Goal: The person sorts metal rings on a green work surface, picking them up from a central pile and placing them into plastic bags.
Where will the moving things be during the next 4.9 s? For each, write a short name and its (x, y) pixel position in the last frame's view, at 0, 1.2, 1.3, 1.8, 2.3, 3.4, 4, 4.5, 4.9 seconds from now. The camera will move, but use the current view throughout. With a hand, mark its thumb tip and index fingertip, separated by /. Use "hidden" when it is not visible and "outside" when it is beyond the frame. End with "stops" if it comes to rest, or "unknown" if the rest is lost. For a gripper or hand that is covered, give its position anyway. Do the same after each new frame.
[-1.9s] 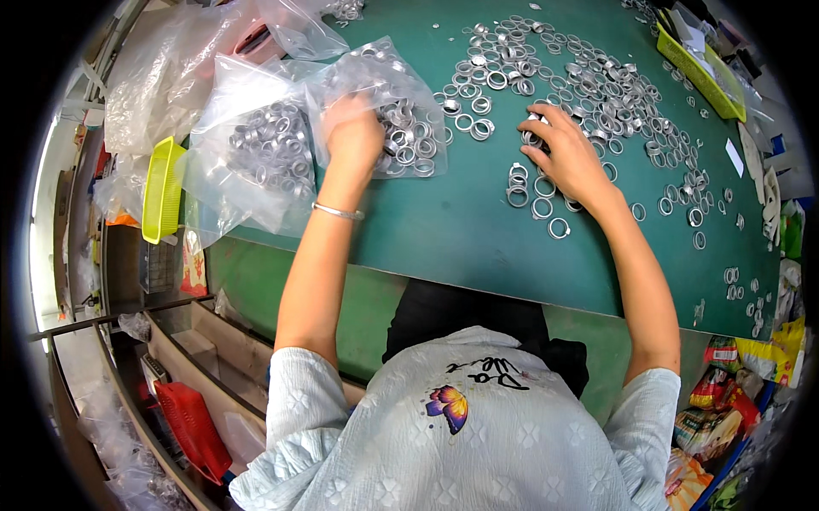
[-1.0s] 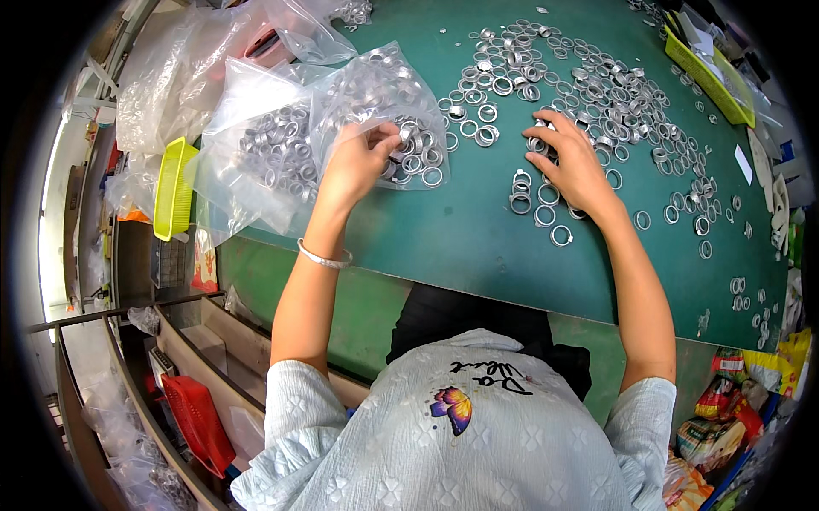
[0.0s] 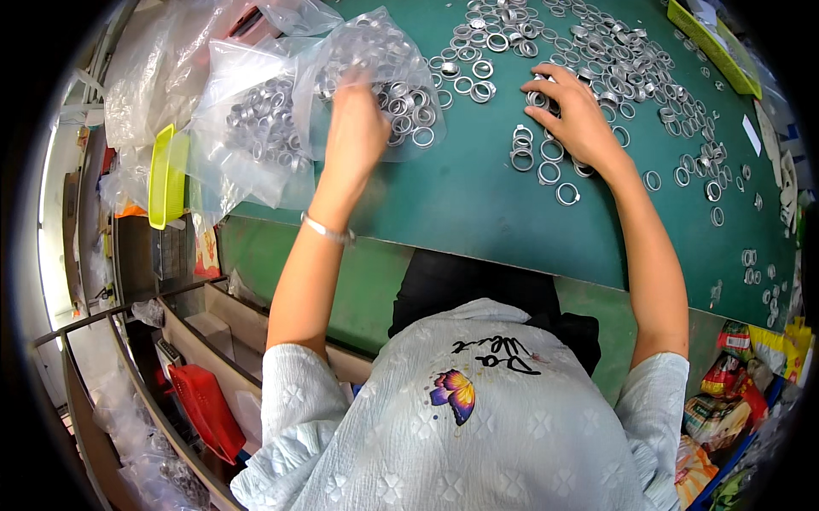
wide silver metal ring: hidden (380, 178) (379, 178) (232, 185) hidden hidden hidden hidden hidden
wide silver metal ring: hidden hidden hidden hidden hidden hidden (417, 102) (408, 137) hidden
left hand: (373, 103)/(372, 70) (388, 160)/(406, 157) (381, 163)/(404, 158) (234, 180)/(241, 163) (219, 170)/(202, 162) (375, 81)/(359, 69) (393, 91)/(407, 89) (377, 126)/(407, 119) (368, 101)/(343, 76)

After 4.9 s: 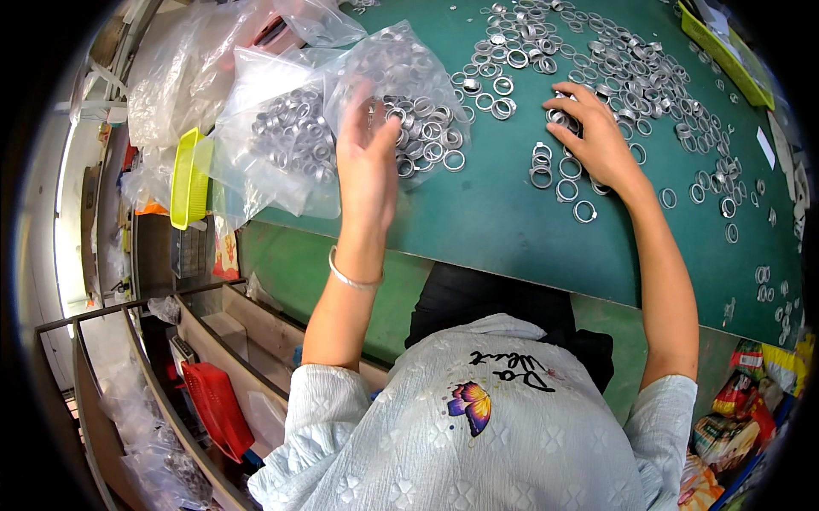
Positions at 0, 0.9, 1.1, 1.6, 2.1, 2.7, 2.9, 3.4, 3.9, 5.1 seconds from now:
clear plastic bag of metal rings: (399, 100) (392, 114) (389, 117) (397, 117) (393, 109) (401, 106) (398, 105) (400, 105) (402, 103) (390, 101)
left hand: (394, 115)/(369, 89) (392, 176)/(388, 189) (386, 179)/(387, 190) (387, 177)/(392, 186) (386, 179)/(390, 188) (387, 182)/(389, 189) (385, 181)/(389, 190) (387, 182)/(391, 190) (408, 192)/(396, 186) (374, 168)/(381, 176)
right hand: (555, 126)/(550, 105) (380, 92)/(377, 66) (378, 81)/(382, 72) (408, 84)/(405, 78) (410, 128)/(403, 101) (461, 151)/(427, 151) (459, 150)/(427, 160) (453, 151)/(439, 172) (286, 177)/(269, 153) (457, 101)/(491, 129)

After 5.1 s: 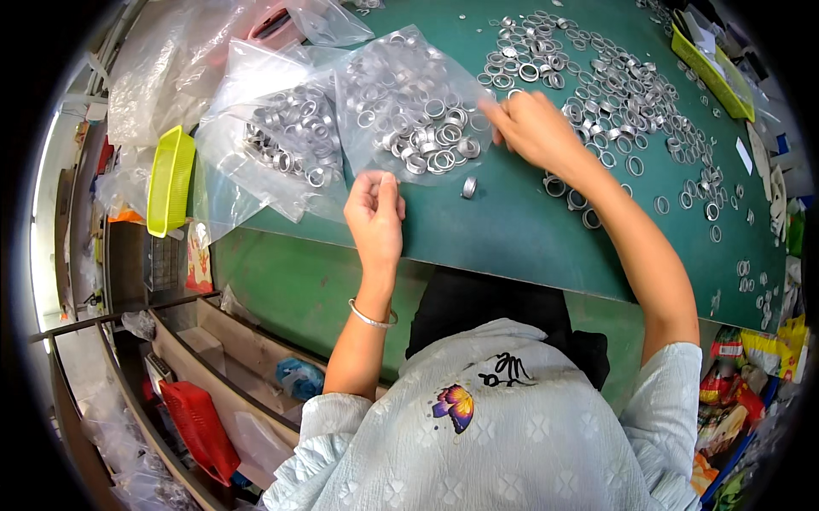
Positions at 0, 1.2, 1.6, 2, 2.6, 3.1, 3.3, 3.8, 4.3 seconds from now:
left hand: (389, 172)/(395, 180) (414, 200)/(416, 205) (418, 206)/(419, 212) (418, 216)/(420, 219) (420, 218)/(420, 218) (417, 218)/(422, 223) (418, 218)/(418, 220) stops
right hand: (478, 109)/(504, 139) (385, 174)/(369, 149) (418, 96)/(419, 78) (409, 119)/(403, 99) (415, 180)/(390, 161) (442, 86)/(437, 71) (441, 91)/(430, 81) (426, 91)/(425, 101) (435, 103)/(426, 103)

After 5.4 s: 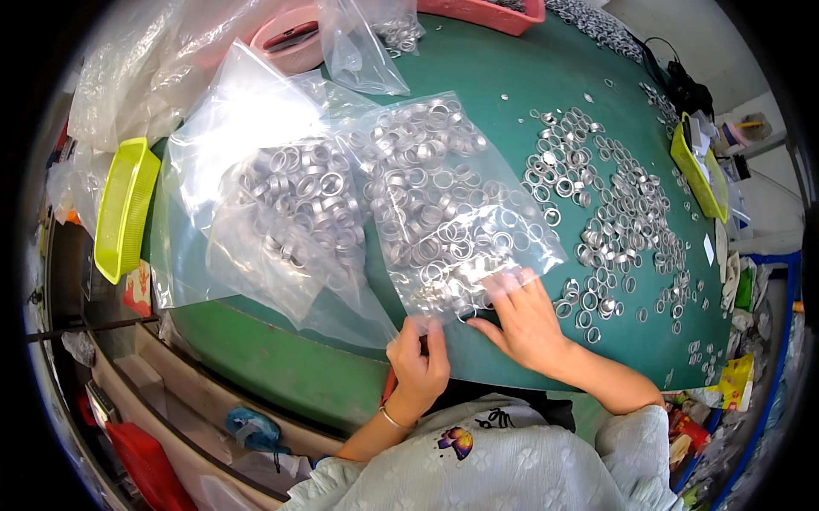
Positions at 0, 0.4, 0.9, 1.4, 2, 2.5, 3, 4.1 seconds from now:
handful of metal rings: hidden hidden hidden hidden hidden hidden (611, 328) (535, 396)
left hand: (434, 321)/(436, 326) (426, 310)/(429, 317) (423, 303)/(426, 312) (420, 300)/(423, 309) (551, 343)/(578, 292) (576, 323)/(602, 287) (559, 393)/(578, 370) (535, 366)/(562, 380)
right hand: (476, 321)/(482, 286) (450, 266)/(451, 251) (461, 311)/(467, 288) (423, 209)/(415, 187) (591, 279)/(610, 240) (566, 334)/(583, 296) (589, 357)/(607, 323) (591, 378)/(602, 359)

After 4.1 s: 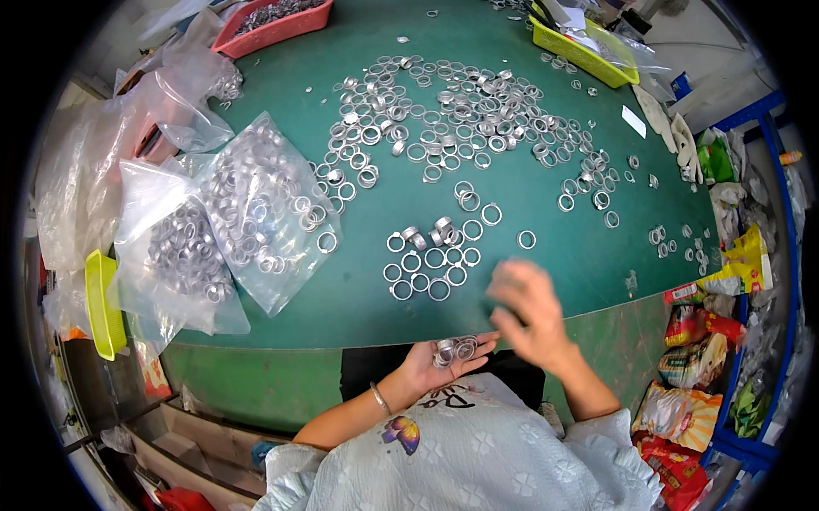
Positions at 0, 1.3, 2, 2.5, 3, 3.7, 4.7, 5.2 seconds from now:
handful of metal rings: (454, 350) (295, 256) hidden hidden hidden hidden hidden hidden
wide silver metal ring: hidden hidden hidden (203, 310) (178, 306) hidden hidden hidden
handful of metal rings: hidden hidden hidden hidden hidden hidden (457, 310) (437, 352)
left hand: (444, 318)/(481, 325) (276, 234)/(275, 215) (316, 230)/(312, 216) (213, 318)/(204, 313) (187, 314)/(175, 306) (436, 307)/(432, 242) (423, 316)/(467, 315) (434, 326)/(468, 327)
right hand: (496, 315)/(497, 289) (436, 280)/(432, 234) (436, 279)/(431, 233) unknown

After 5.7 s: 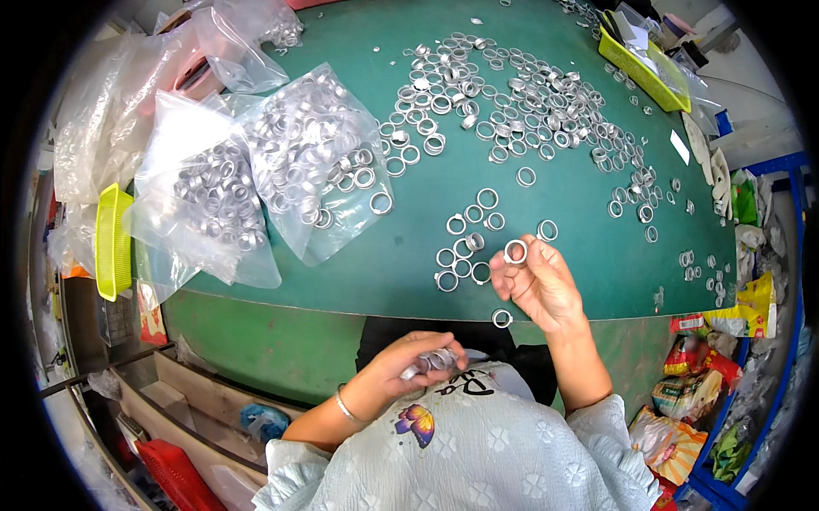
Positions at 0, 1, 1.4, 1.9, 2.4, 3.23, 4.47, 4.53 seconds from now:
wide silver metal ring: (516, 252) (507, 260) (458, 310) (216, 247) hidden hidden hidden hidden
thin silver metal ring: (502, 318) (502, 318) (503, 313) (505, 307) (520, 276) hidden hidden hidden
handful of metal rings: (466, 244) (466, 244) (466, 244) (466, 244) (466, 244) (471, 260) (464, 323) (467, 324)
left hand: (445, 329)/(460, 351) (341, 226)/(335, 192) (449, 322)/(459, 299) (226, 255)/(205, 243) (320, 281)/(306, 253) (460, 327)/(483, 329) (448, 298)/(483, 303) (454, 307)/(480, 309)
right hand: (535, 239)/(517, 259) (501, 277)/(493, 267) (463, 327)/(461, 313) (493, 315)/(498, 295) (526, 257)/(548, 215) (479, 298)/(474, 249) (469, 351)/(458, 330) (470, 353)/(459, 332)

